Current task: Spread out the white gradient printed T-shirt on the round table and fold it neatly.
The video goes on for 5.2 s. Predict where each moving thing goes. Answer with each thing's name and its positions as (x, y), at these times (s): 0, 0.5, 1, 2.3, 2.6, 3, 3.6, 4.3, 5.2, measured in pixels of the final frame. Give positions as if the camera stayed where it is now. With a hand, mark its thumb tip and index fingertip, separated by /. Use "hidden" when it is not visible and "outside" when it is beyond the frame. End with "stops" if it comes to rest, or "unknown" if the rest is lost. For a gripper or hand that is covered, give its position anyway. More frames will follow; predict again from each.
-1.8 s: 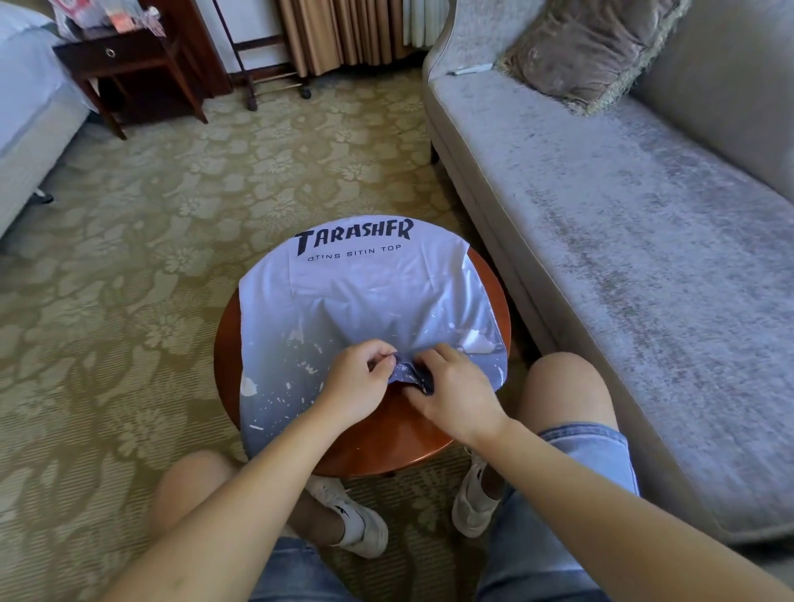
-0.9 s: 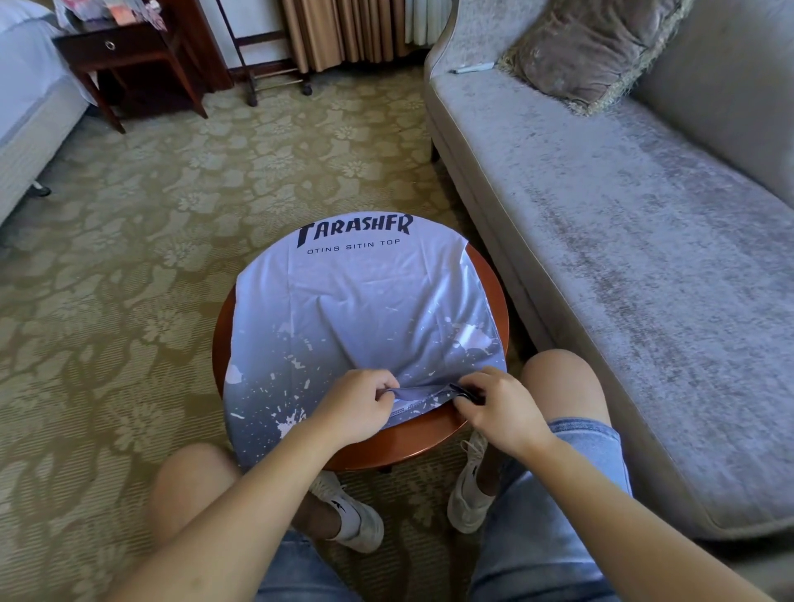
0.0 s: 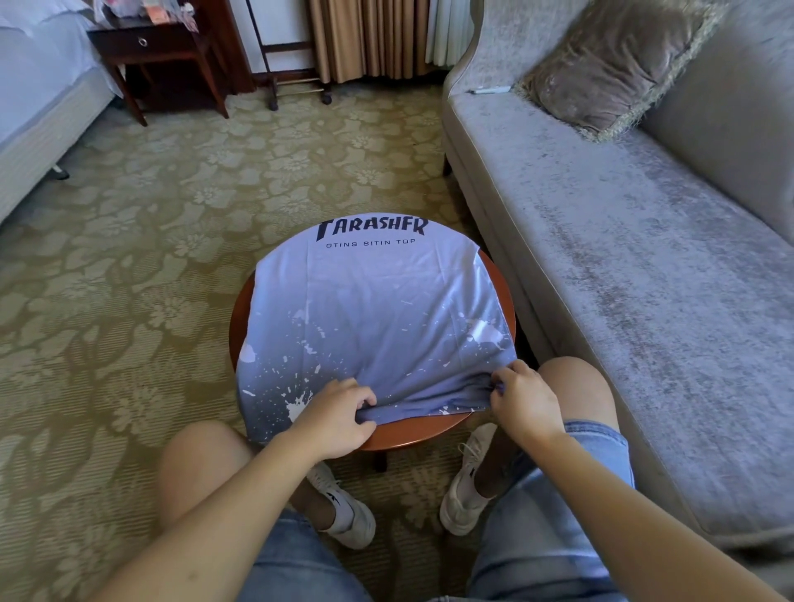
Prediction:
white gradient printed T-shirt: (372, 318) (373, 318) (374, 312) (378, 324) (381, 330) (386, 346) (384, 338) (384, 341) (385, 345)
left hand: (376, 416)/(378, 399) (435, 404)/(432, 396) (413, 365)/(417, 372) (251, 401)/(220, 385) (264, 405)/(253, 413) (266, 445)/(276, 391) (348, 346)/(328, 325) (348, 357)/(323, 325) (331, 324)/(307, 302)
right hand: (499, 388)/(497, 382) (473, 406)/(464, 391) (519, 376)/(509, 373) (408, 371)/(428, 338) (414, 375)/(433, 339) (425, 403)/(446, 362) (408, 333)/(427, 299) (421, 342)/(439, 310) (362, 309)/(378, 276)

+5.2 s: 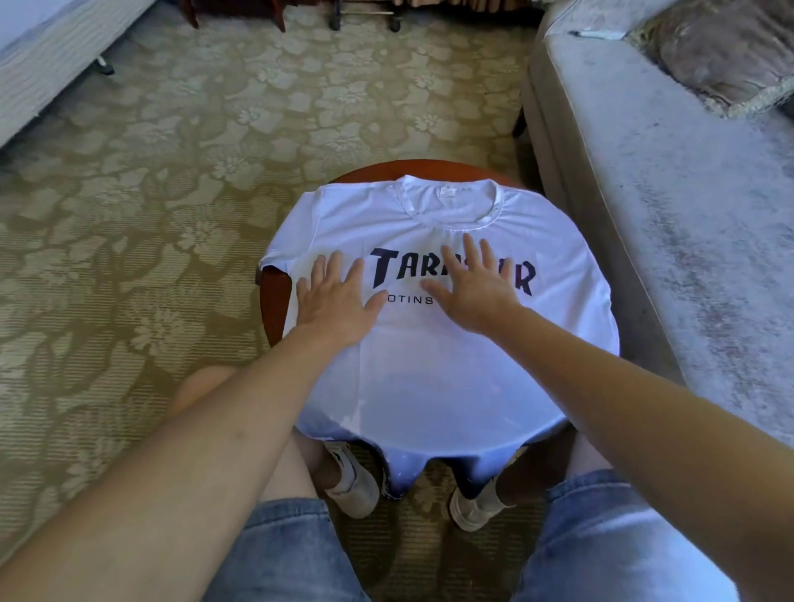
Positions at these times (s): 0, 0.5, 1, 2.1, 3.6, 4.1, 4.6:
white gradient printed T-shirt: (440, 325) (453, 328) (465, 336) (436, 328) (430, 324) (424, 319) (419, 301)
left hand: (382, 288)/(356, 256) (412, 292)/(382, 260) (291, 259)/(256, 239) (233, 240)/(199, 194) (349, 268)/(320, 230) (399, 259)/(364, 218) (553, 289)/(529, 254)
right hand: (423, 278)/(446, 240) (447, 281)/(465, 246) (386, 270)/(408, 240) (330, 257)/(358, 223) (415, 280)/(445, 243) (510, 267)/(537, 246) (624, 299)/(610, 311)

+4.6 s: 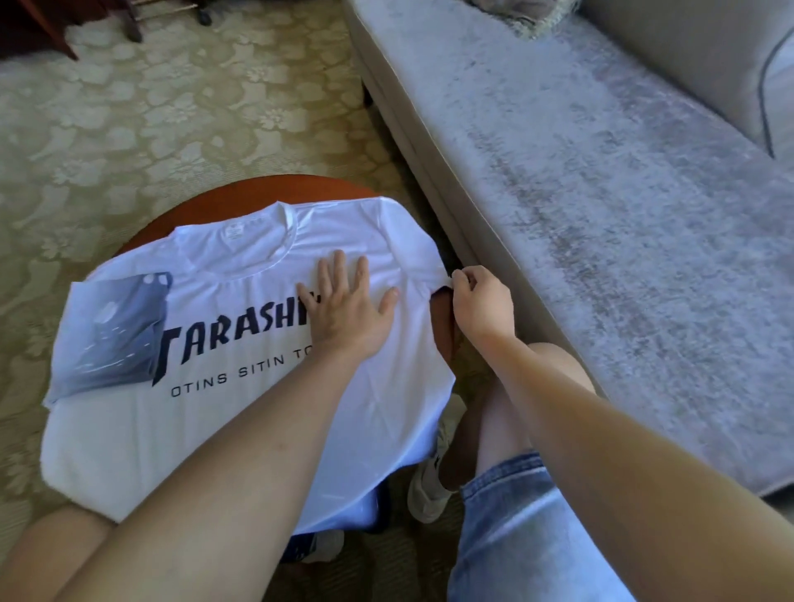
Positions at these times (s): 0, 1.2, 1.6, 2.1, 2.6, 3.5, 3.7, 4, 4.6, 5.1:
white gradient printed T-shirt: (254, 354) (254, 356) (257, 374) (276, 374) (269, 369) (272, 369) (276, 358) (276, 362) (266, 405) (263, 382)
left hand: (390, 286)/(360, 255) (373, 284)/(354, 254) (263, 296)/(249, 269) (310, 259)/(312, 263) (308, 211)/(313, 215) (166, 354)/(113, 334) (179, 328)/(124, 310) (150, 337)/(78, 317) (84, 530)/(42, 470) (43, 360)/(44, 324)
right hand: (460, 270)/(456, 284) (457, 222)/(427, 197) (356, 323)/(351, 315) (380, 310)/(382, 328) (348, 303)/(352, 322) (321, 303)/(346, 259) (326, 285)/(351, 243) (346, 266)/(383, 223) (466, 374)/(486, 329) (421, 246)/(394, 226)

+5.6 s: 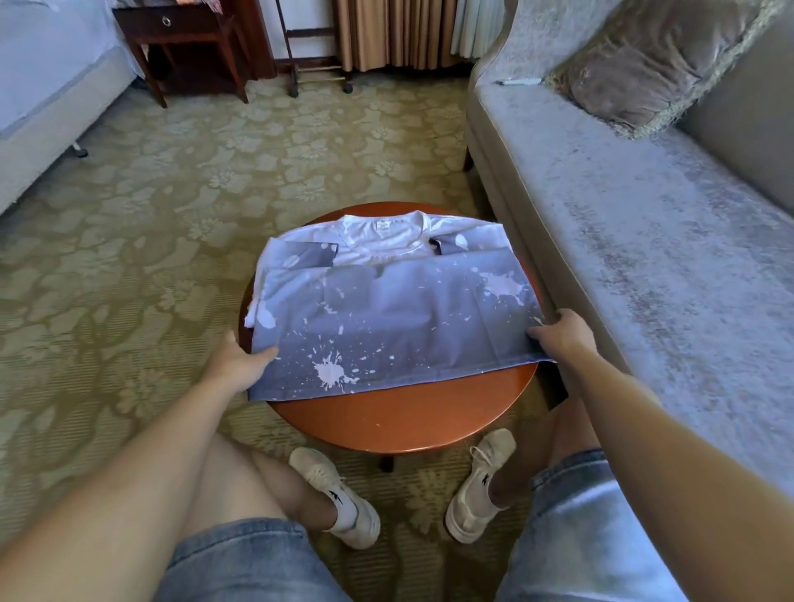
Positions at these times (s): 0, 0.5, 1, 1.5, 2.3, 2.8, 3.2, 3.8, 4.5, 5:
white gradient printed T-shirt: (395, 310) (394, 314) (391, 304) (396, 337) (407, 369) (392, 295) (395, 310) (392, 300) stops
left hand: (281, 347)/(248, 337) (266, 366)/(238, 330) (270, 344)/(272, 312) (245, 311)/(254, 304) (189, 308)/(194, 313) (243, 212)/(245, 207) (276, 220)/(256, 212) (318, 301)/(290, 286) (294, 300)/(256, 278) (276, 304)/(277, 291)
right hand: (531, 331)/(555, 316) (544, 324)/(551, 313) (535, 328)/(522, 297) (569, 279)/(548, 289) (622, 286)/(607, 283) (519, 203)/(512, 208) (491, 217)/(502, 203) (436, 297)/(458, 274) (436, 298)/(460, 272) (432, 300)/(449, 268)

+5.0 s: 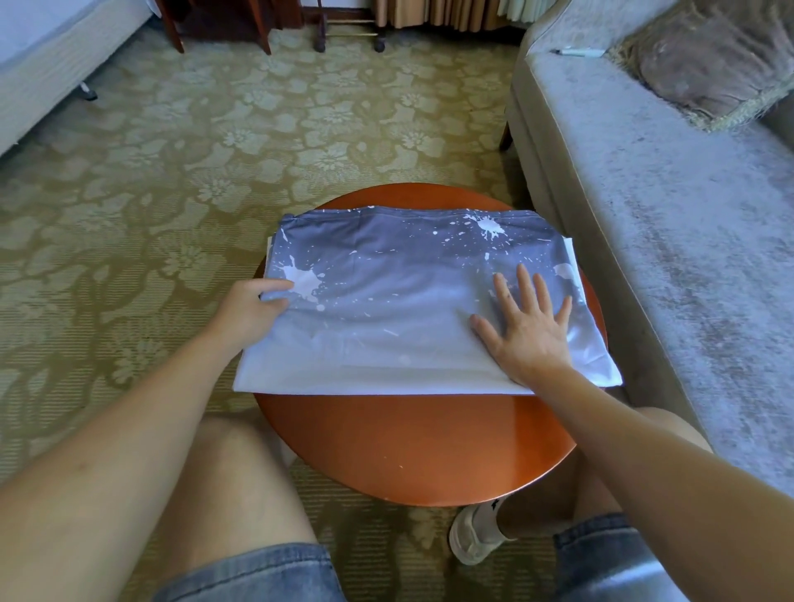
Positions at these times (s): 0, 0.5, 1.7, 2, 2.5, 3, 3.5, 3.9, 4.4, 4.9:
white gradient printed T-shirt: (422, 304) (411, 306) (459, 298) (445, 305) (437, 310) (445, 310) (440, 315) (443, 348) (429, 280) (508, 353)
left hand: (287, 298)/(290, 281) (304, 260)/(296, 223) (464, 349)/(410, 292) (450, 354)/(412, 287) (357, 301)/(311, 256) (365, 309)/(341, 311) (352, 306)/(324, 281) (349, 332)/(346, 314) (359, 258)/(359, 240) (425, 311)/(440, 287)
right hand: (475, 313)/(497, 273) (467, 314)/(484, 293) (464, 332)/(464, 338) (507, 275)/(521, 238) (522, 305)/(554, 283) (521, 295)/(539, 303) (519, 298)/(539, 279) (529, 329)/(536, 309) (501, 278)/(509, 267) (612, 371)/(624, 345)

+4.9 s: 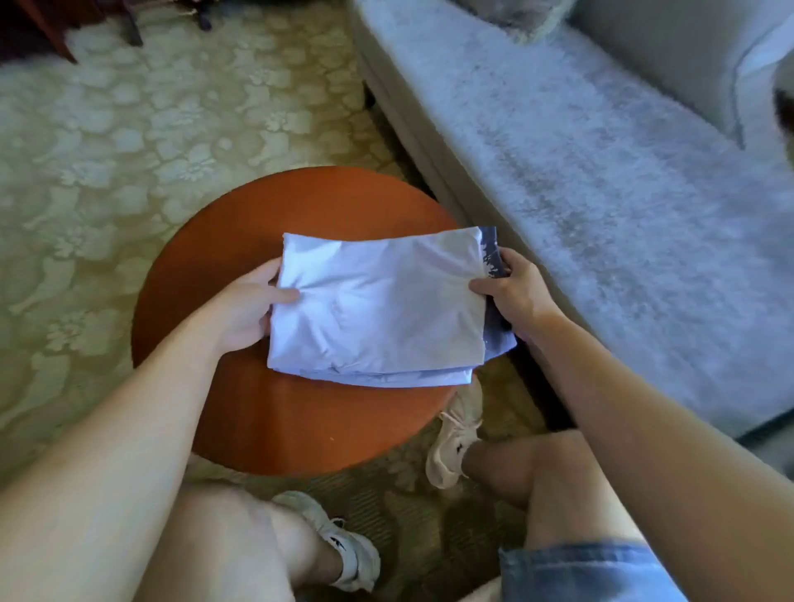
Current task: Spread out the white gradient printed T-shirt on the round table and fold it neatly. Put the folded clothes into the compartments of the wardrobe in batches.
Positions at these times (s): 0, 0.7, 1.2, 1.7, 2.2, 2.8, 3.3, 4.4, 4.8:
white gradient printed T-shirt: (387, 305) outside outside outside outside outside outside outside outside
left hand: (302, 298)/(311, 270) outside outside outside outside outside outside outside outside

